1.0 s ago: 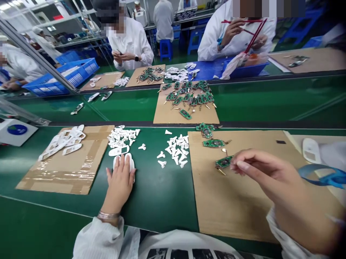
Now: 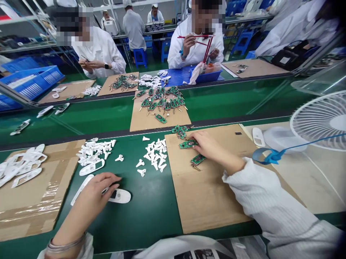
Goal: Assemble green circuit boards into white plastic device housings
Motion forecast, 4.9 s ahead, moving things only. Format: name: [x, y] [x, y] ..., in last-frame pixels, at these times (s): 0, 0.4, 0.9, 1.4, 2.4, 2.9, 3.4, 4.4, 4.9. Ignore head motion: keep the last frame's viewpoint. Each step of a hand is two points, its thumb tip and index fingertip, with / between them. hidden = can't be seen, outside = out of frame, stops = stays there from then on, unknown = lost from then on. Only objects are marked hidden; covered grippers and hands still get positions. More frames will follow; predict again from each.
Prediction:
green circuit board with display and metal probe: [188, 144] [171, 158] [160, 184] [160, 190] [164, 178] [166, 182] [141, 181] [148, 180] [153, 178]
white plastic housing with window: [117, 195] [113, 203] stops
small white plastic probe tip cover: hidden hidden hidden hidden hidden hidden hidden [169, 164] [170, 173]
left hand: [117, 183]/[120, 180] [146, 166]/[152, 166] [159, 174]/[166, 177] [164, 180]/[170, 181] [161, 175]/[163, 170] [165, 174]/[165, 172] unknown
right hand: [194, 145]/[188, 140] [178, 162]/[173, 159] [169, 170]/[165, 169] [167, 180]/[167, 180] [165, 182]/[164, 168] [185, 150]/[182, 154] [143, 193]/[135, 189] [167, 169]/[168, 161] [170, 174]/[167, 172]

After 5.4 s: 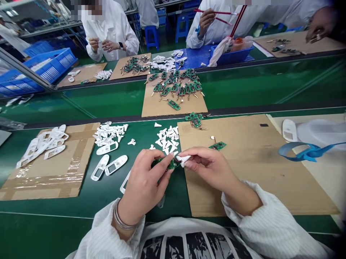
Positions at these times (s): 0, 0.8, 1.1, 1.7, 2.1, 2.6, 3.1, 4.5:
green circuit board with display and metal probe: [167, 164] [170, 170] [171, 169] [172, 175] [178, 160] [181, 162] [171, 169] [176, 181]
white plastic housing with window: [126, 183] [126, 183] [126, 183] [126, 183] [126, 183] [140, 167] [169, 168] [174, 178]
small white plastic probe tip cover: [183, 160] [183, 166] [184, 166] [182, 173] [192, 156] [196, 157] [187, 165] [189, 173]
left hand: [167, 168]/[174, 155] [171, 173]/[178, 159] [173, 174]/[178, 164] [176, 181]/[170, 182] [133, 166]/[129, 162] [148, 163]/[141, 162] [159, 160]/[164, 156] [178, 187]/[187, 173]
right hand: [183, 162]/[178, 156] [182, 166]/[178, 166] [182, 166]/[178, 164] [178, 174]/[170, 170] [190, 160]/[182, 155] [193, 161]/[185, 156] [187, 168]/[178, 162] [187, 177]/[185, 168]

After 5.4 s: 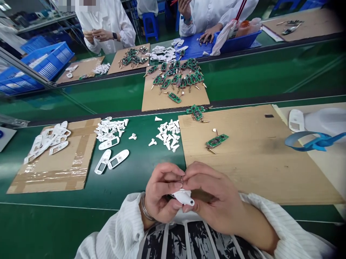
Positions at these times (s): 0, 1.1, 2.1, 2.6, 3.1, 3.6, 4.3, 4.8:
green circuit board with display and metal probe: [176, 193] [172, 159] [171, 156] [173, 156] [174, 157] [176, 153] [169, 149] [173, 148]
white plastic housing with window: [177, 193] [174, 158] [173, 155] [174, 155] [175, 157] [177, 155] [170, 152] [174, 153]
small white plastic probe tip cover: [185, 198] [161, 147] [159, 140] [162, 141] [164, 145] [168, 140] [161, 138] [167, 138]
left hand: [179, 201]/[183, 189] [163, 149]/[170, 145] [161, 140]/[169, 141] [163, 142]/[171, 141] [165, 147]/[174, 148] [172, 149]/[174, 144] [171, 145]/[167, 137] [176, 147]/[172, 140]
right hand: [185, 203]/[184, 194] [174, 166]/[177, 166] [173, 166]/[170, 156] [172, 165]/[172, 159] [173, 167]/[183, 164] [171, 167]/[180, 161] [175, 156]/[177, 154] [175, 157]/[178, 154]

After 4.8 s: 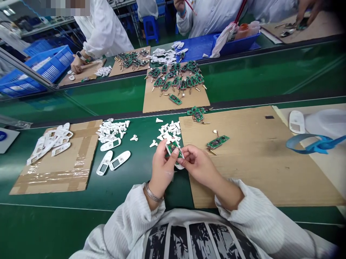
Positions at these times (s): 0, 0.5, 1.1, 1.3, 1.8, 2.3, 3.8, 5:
green circuit board with display and metal probe: [174, 150] [169, 148] [166, 153] hidden hidden hidden [105, 99] [105, 99]
green circuit board with display and metal probe: [198, 117] [198, 117] [198, 117] [198, 117] [198, 117] [198, 117] [196, 116] [180, 149]
white plastic housing with window: [175, 154] [170, 153] [170, 157] [171, 160] [173, 162] [178, 165] [105, 99] [105, 99]
small white plastic probe tip cover: [169, 139] [166, 137] [167, 137] [171, 140] [176, 143] [181, 147] hidden hidden
left hand: [178, 148]/[174, 141] [176, 149]/[173, 141] [171, 151]/[174, 137] [172, 152]/[178, 142] [177, 156]/[180, 150] [181, 160]/[185, 149] [142, 107]/[140, 97] [178, 145]/[181, 144]
right hand: [177, 158]/[179, 155] [169, 169]/[164, 165] [189, 146]/[191, 149] [181, 151]/[182, 154] [179, 153]/[181, 153] [171, 167]/[174, 147] [201, 114]/[202, 116] [184, 146]/[179, 139]

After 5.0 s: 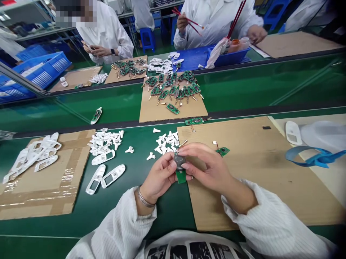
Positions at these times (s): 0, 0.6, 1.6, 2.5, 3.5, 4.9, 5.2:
green circuit board with display and metal probe: [180, 167] [177, 162] [175, 166] [182, 175] [183, 162] [184, 165] [181, 165]
left hand: [178, 163]/[181, 159] [176, 161]/[175, 154] [174, 157]/[182, 154] [169, 155]/[181, 161] [173, 172]/[179, 168] [181, 176]/[191, 173] [179, 175]/[192, 172]
right hand: [184, 163]/[179, 156] [184, 166]/[181, 161] [191, 158]/[182, 151] [184, 160]/[185, 160] [186, 161]/[186, 162] stops

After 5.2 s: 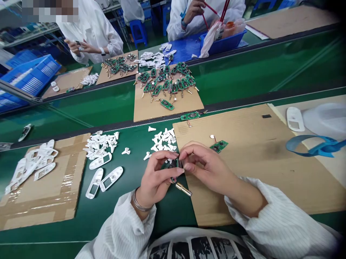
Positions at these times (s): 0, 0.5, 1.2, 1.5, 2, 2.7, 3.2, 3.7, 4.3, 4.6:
green circuit board with display and metal probe: [173, 166] [175, 172] [178, 177] [171, 170] [177, 174] [173, 171] [178, 175] [174, 164] [161, 160] [159, 161]
left hand: [174, 175]/[185, 173] [176, 180]/[188, 183] [176, 183]/[177, 172] [172, 177]/[175, 171] [178, 181]/[187, 179] [177, 180]/[176, 167] [182, 182]/[182, 170] [178, 170]/[169, 158] [165, 160]/[157, 149] [154, 161]/[155, 151]
right hand: [181, 162]/[181, 163] [182, 165]/[183, 163] [189, 168]/[190, 176] [181, 170]/[177, 162] [182, 162]/[182, 166] [182, 172]/[176, 159] [182, 171]/[182, 168] [187, 164]/[185, 169] [174, 162]/[171, 164] [168, 162]/[168, 165]

